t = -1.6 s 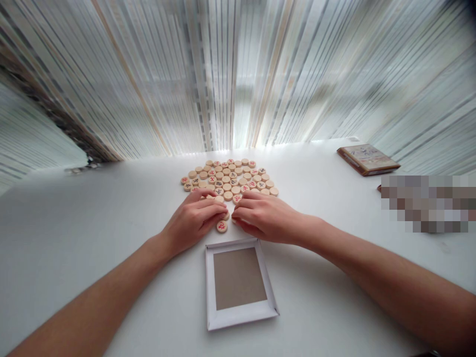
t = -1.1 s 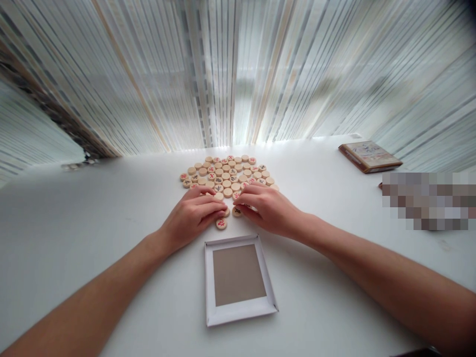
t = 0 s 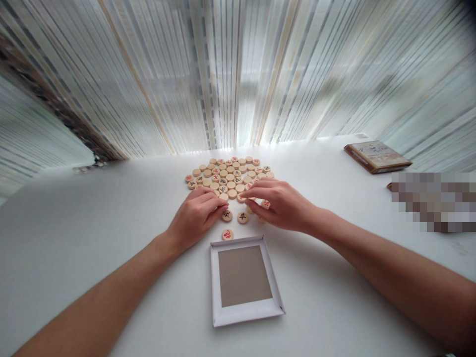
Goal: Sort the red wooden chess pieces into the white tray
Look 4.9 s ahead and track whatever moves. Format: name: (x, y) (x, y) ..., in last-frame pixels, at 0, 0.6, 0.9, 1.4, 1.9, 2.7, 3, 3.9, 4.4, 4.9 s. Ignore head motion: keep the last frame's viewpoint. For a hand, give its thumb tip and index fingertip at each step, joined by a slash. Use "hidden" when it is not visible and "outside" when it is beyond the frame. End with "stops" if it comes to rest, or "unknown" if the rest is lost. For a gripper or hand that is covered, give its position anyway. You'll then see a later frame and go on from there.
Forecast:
round wooden chess piece with black character: hidden hidden hidden (267, 195) (280, 208) stops
left hand: (226, 207)/(227, 208) (226, 203)/(231, 202) (226, 205)/(229, 202) (228, 201)/(227, 204) (224, 199)/(226, 201) (204, 187)/(209, 188) (206, 191)/(211, 190) (218, 197)/(219, 192) (217, 192)/(218, 194) (214, 191)/(216, 194)
right hand: (248, 200)/(241, 202) (260, 194)/(256, 198) (259, 198)/(258, 199) (259, 196)/(259, 204) (260, 191)/(261, 200) (272, 193)/(265, 194) (270, 193)/(268, 198) (279, 192)/(280, 191) (281, 187)/(278, 191) (281, 184)/(281, 186)

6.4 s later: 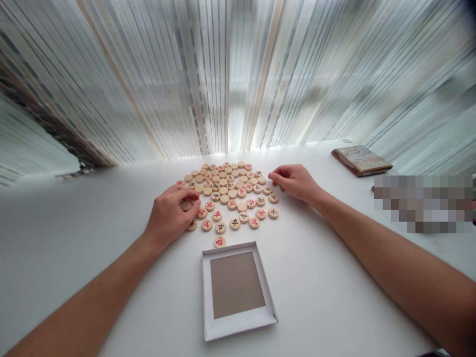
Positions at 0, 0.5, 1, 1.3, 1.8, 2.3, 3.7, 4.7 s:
left hand: (198, 200)/(198, 200) (199, 200)/(198, 199) (193, 196)/(194, 197) (181, 206)/(186, 200) (187, 206)/(187, 213) (185, 211)/(195, 208) (200, 197)/(203, 195) (209, 200)/(212, 200)
right hand: (269, 175)/(270, 182) (269, 177)/(269, 182) (269, 176)/(270, 183) (270, 177)/(270, 183) (269, 178)/(269, 184) (269, 179)/(269, 184) (270, 176)/(269, 182) (225, 209)/(229, 210)

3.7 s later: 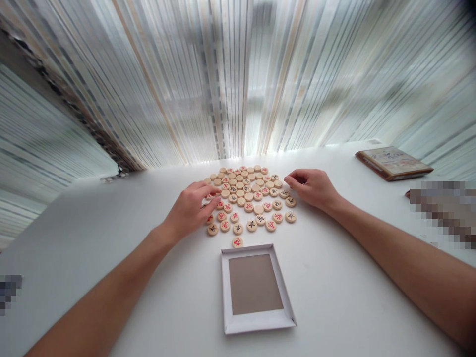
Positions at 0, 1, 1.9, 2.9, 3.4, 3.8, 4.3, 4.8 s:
left hand: (219, 198)/(221, 196) (227, 201)/(230, 202) (227, 196)/(226, 204) (224, 196)/(226, 200) (225, 208)/(228, 205) (222, 215)/(226, 210) (217, 202)/(220, 200) (211, 198)/(215, 196)
right hand: (287, 179)/(287, 185) (242, 211)/(246, 212) (250, 198)/(247, 199) (252, 201)/(251, 205) (256, 193)/(259, 199) (255, 194)/(259, 199) (255, 198)/(247, 194) (255, 201)/(253, 205)

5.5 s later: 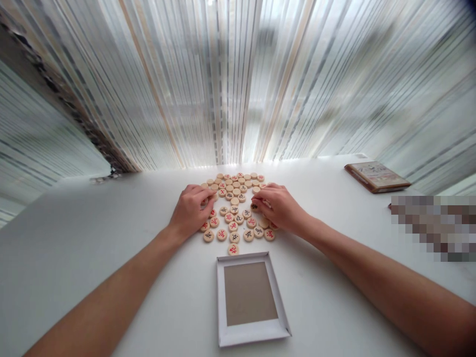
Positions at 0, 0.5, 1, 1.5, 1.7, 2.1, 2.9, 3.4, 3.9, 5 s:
left hand: (213, 198)/(218, 195) (215, 199)/(217, 193) (215, 197)/(214, 203) (211, 196)/(212, 193) (211, 194)/(211, 182) (212, 197)/(212, 186) (210, 196)/(209, 187) (211, 198)/(209, 187) (211, 197)/(212, 188) (202, 192)/(205, 190)
right hand: (254, 201)/(254, 207) (266, 189)/(262, 191) (266, 191)/(262, 192) (277, 178)/(273, 177) (262, 191)/(260, 175) (274, 189)/(266, 185) (283, 195)/(280, 199) (283, 187)/(281, 189) (266, 201)/(263, 205) (267, 211)/(264, 215)

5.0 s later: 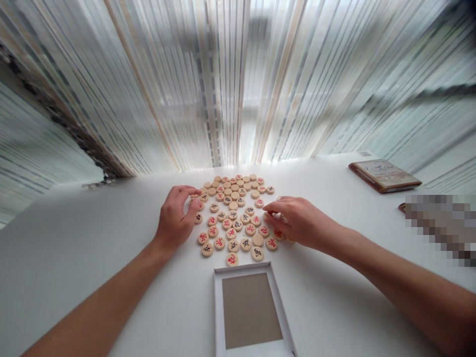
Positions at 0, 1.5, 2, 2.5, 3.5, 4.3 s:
left hand: (197, 198)/(201, 195) (210, 213)/(217, 217) (215, 214)/(223, 210) (218, 218)/(229, 210) (205, 202)/(211, 194) (209, 197)/(212, 191)
right hand: (268, 216)/(265, 219) (262, 236)/(257, 242) (256, 213)/(251, 212) (237, 213)/(235, 220) (237, 196)/(230, 198) (237, 206)/(243, 213)

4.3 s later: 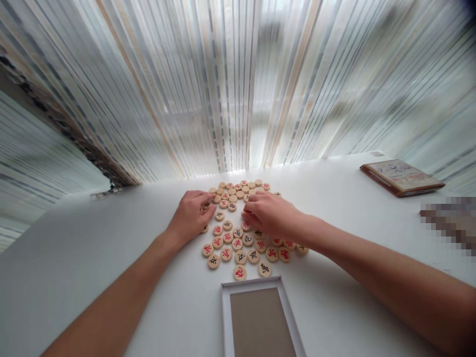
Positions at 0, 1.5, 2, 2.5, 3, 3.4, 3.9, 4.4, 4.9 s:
round wooden chess piece with black character: hidden hidden hidden hidden hidden (249, 200) (256, 229) (247, 269) (252, 288)
left hand: (215, 204)/(217, 197) (204, 199)/(205, 200) (203, 201)/(206, 199) (207, 204)/(205, 204) (206, 198)/(208, 203) (202, 196)/(204, 198) (264, 237)/(263, 231) (251, 269)/(252, 255) (253, 297)/(254, 273)
right hand: (244, 213)/(250, 221) (245, 207)/(242, 208) (245, 207)/(245, 213) (249, 203)/(247, 206) (244, 210)/(242, 207) (246, 204)/(247, 203) (253, 238)/(255, 237) (244, 282)/(239, 260) (246, 297)/(248, 284)

